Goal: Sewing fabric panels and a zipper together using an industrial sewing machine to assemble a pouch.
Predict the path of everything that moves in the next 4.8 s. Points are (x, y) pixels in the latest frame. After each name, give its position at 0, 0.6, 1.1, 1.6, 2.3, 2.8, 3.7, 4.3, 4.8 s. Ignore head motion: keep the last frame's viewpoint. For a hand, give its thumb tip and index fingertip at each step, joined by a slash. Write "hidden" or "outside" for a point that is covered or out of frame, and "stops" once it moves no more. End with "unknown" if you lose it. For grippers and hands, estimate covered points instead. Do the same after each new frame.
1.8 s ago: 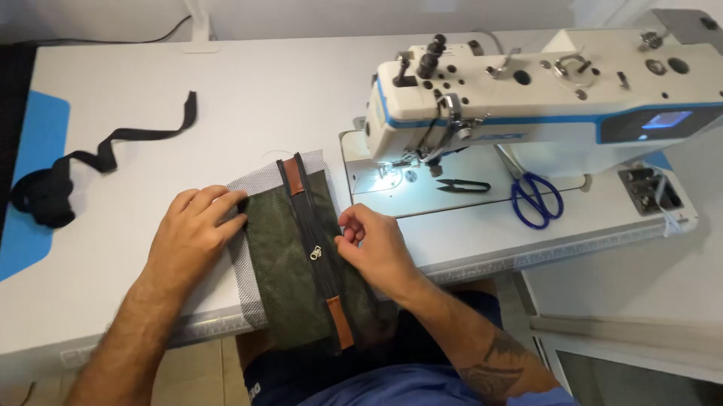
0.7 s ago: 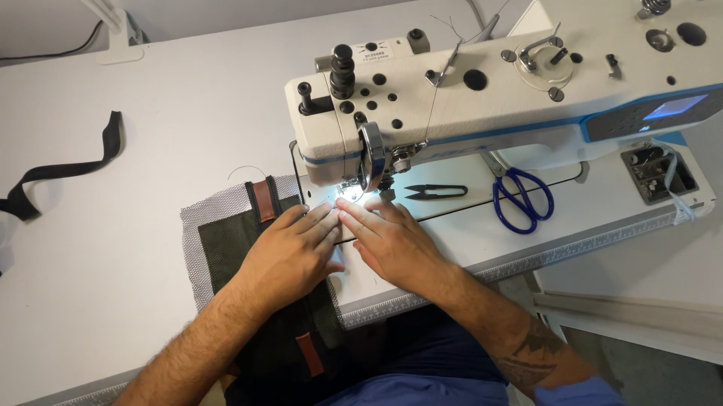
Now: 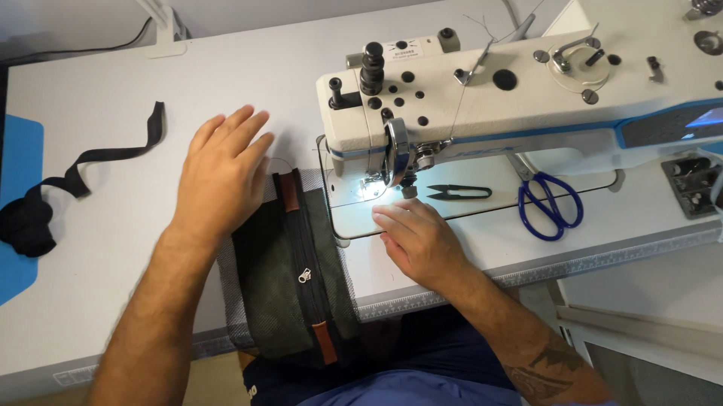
left hand: (263, 159)/(270, 137) (283, 298)/(257, 241) (305, 308)/(279, 238) (233, 275)/(219, 243) (236, 279)/(226, 247) (238, 279)/(228, 247) (236, 279)/(227, 246) (235, 278)/(225, 247) (265, 213)/(257, 191)
right hand: (380, 234)/(370, 217) (359, 262)/(350, 245) (347, 285)/(330, 263) stops

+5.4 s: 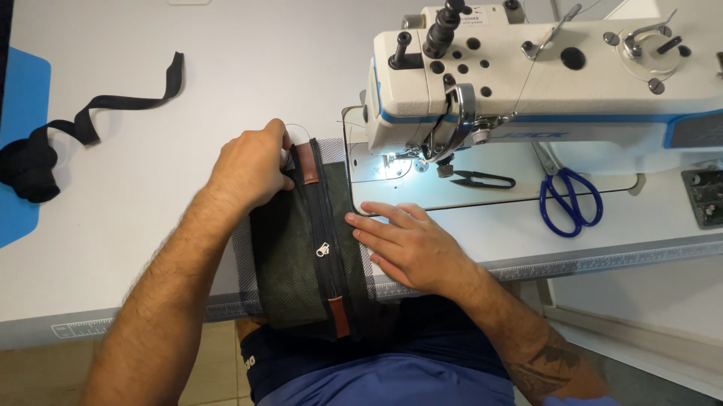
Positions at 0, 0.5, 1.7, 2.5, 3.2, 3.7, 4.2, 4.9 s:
green fabric and mesh pouch panel with zipper: (304, 242) (304, 243) (300, 221) (297, 223) stops
left hand: (285, 186)/(281, 149) (289, 186)/(283, 144) (287, 153)/(280, 120) (286, 156)/(278, 122) (285, 161)/(279, 125) (289, 154)/(280, 124) stops
right hand: (370, 255)/(352, 233) (371, 254)/(353, 235) (348, 360)/(359, 354) (353, 299)/(341, 283) (350, 297)/(341, 292) (351, 297)/(341, 292) (353, 302)/(340, 295) (356, 301)/(340, 292)

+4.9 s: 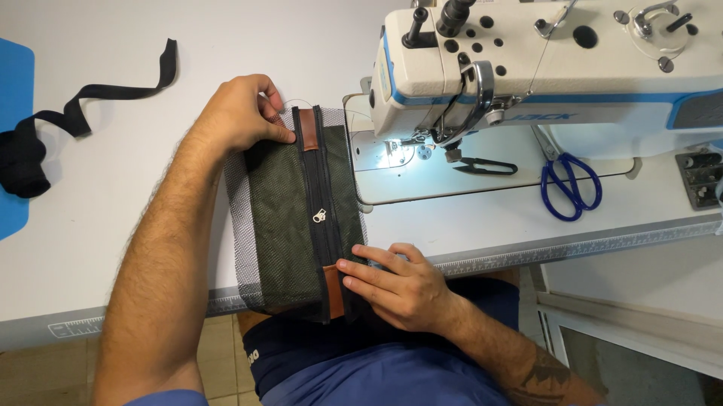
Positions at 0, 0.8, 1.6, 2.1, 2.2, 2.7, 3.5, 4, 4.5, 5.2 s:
green fabric and mesh pouch panel with zipper: (300, 217) (300, 217) (299, 217) (299, 216) (301, 216) (315, 221) (329, 222) (354, 219) stops
left hand: (291, 145)/(277, 113) (291, 146)/(277, 114) (291, 144)/(277, 114) (291, 145)/(277, 114) (293, 144)/(279, 114) (321, 148)/(306, 123) (324, 148)/(313, 122) (341, 141)/(333, 117) stops
right hand: (364, 289)/(347, 280) (366, 287)/(346, 280) (370, 290)/(350, 279) (372, 289)/(352, 279) (376, 284)/(360, 275) (386, 300)/(389, 281) (393, 297)/(384, 293) (422, 294)/(409, 283) (427, 292)/(412, 281) (423, 286)/(411, 277)

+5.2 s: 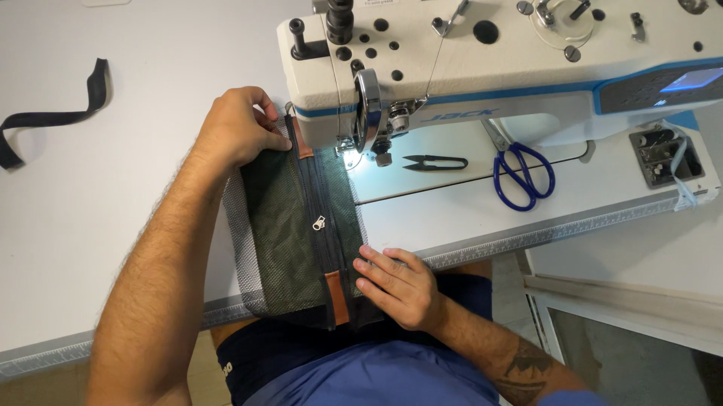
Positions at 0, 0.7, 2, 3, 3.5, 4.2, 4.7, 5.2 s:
left hand: (287, 148)/(276, 125) (287, 150)/(273, 124) (342, 227)/(349, 187) (351, 233)/(349, 183) (353, 230)/(350, 181) (255, 159)/(248, 120) (251, 150)/(251, 129) (256, 155)/(246, 141)
right hand: (366, 293)/(355, 284) (367, 295)/(356, 285) (620, 166)/(609, 148) (641, 204)/(638, 191) (686, 185)/(683, 171) (351, 208)/(343, 184) stops

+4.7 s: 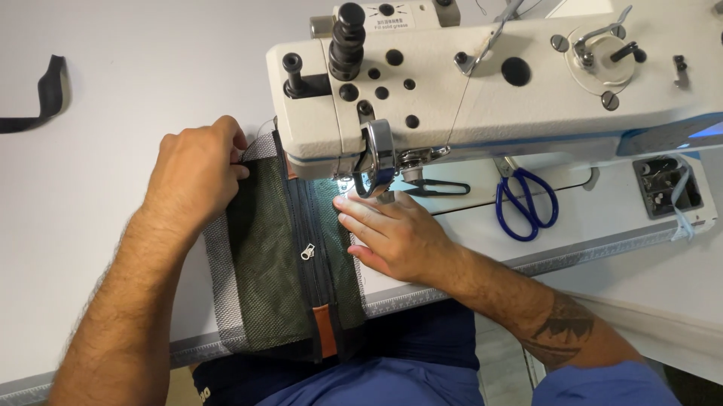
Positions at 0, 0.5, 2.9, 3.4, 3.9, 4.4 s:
green fabric and mesh pouch panel with zipper: (286, 248) (285, 249) (286, 246) (286, 272) (282, 265) (282, 256)
left hand: (235, 170)/(235, 148) (240, 177)/(229, 161) (336, 243)/(338, 217) (198, 305)/(191, 286) (264, 248)/(258, 217) (285, 232)/(261, 177)
right hand: (347, 246)/(338, 218) (345, 247)/(336, 217) outside/(709, 133) (414, 282)/(428, 222) (359, 259)/(354, 223) (347, 256)/(335, 221)

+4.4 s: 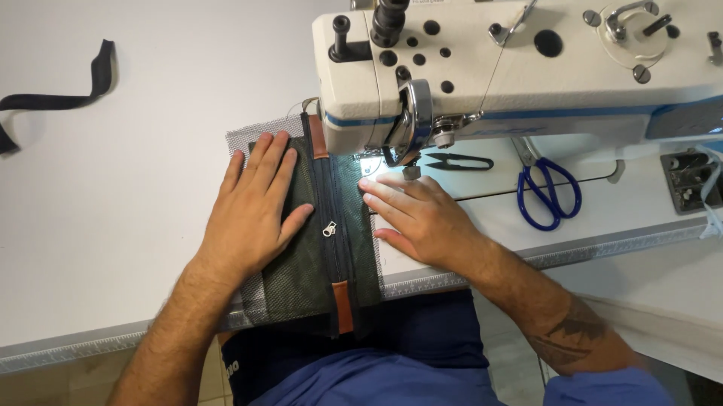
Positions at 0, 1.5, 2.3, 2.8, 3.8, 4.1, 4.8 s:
left hand: (313, 206)/(292, 152) (262, 206)/(253, 189) (263, 205)/(253, 189) (254, 191)/(245, 176) (243, 148)/(243, 129) (242, 146)/(243, 134) (253, 153)/(247, 130)

